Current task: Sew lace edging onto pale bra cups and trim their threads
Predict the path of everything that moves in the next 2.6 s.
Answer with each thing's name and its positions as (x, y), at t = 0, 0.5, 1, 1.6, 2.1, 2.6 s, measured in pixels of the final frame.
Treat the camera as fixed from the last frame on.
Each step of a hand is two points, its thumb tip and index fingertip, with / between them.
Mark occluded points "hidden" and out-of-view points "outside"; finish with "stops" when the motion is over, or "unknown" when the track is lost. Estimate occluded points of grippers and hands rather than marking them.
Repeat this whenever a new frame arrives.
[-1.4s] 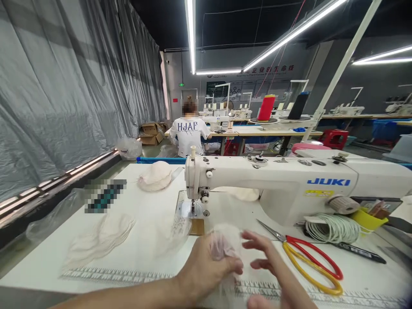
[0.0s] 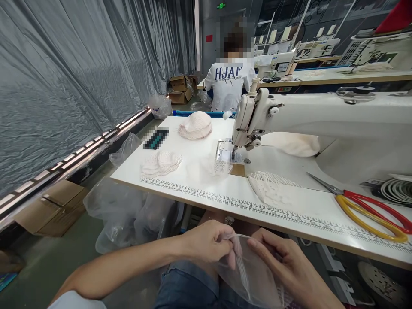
sheer mesh bra cup piece: (250, 270) (272, 230) (289, 199) (285, 183) (285, 159) (288, 155)
sheer mesh bra cup piece: (216, 166) (216, 166) (216, 166) (216, 166) (218, 168) (220, 179)
stack of pale lace-edged pieces: (276, 191) (276, 191) (276, 191) (276, 191) (285, 168) (287, 159)
left hand: (229, 246)/(243, 257) (277, 259)/(272, 248) (282, 191)/(279, 195) (267, 188)/(262, 180) (214, 183)/(210, 181) (229, 164)/(232, 156)

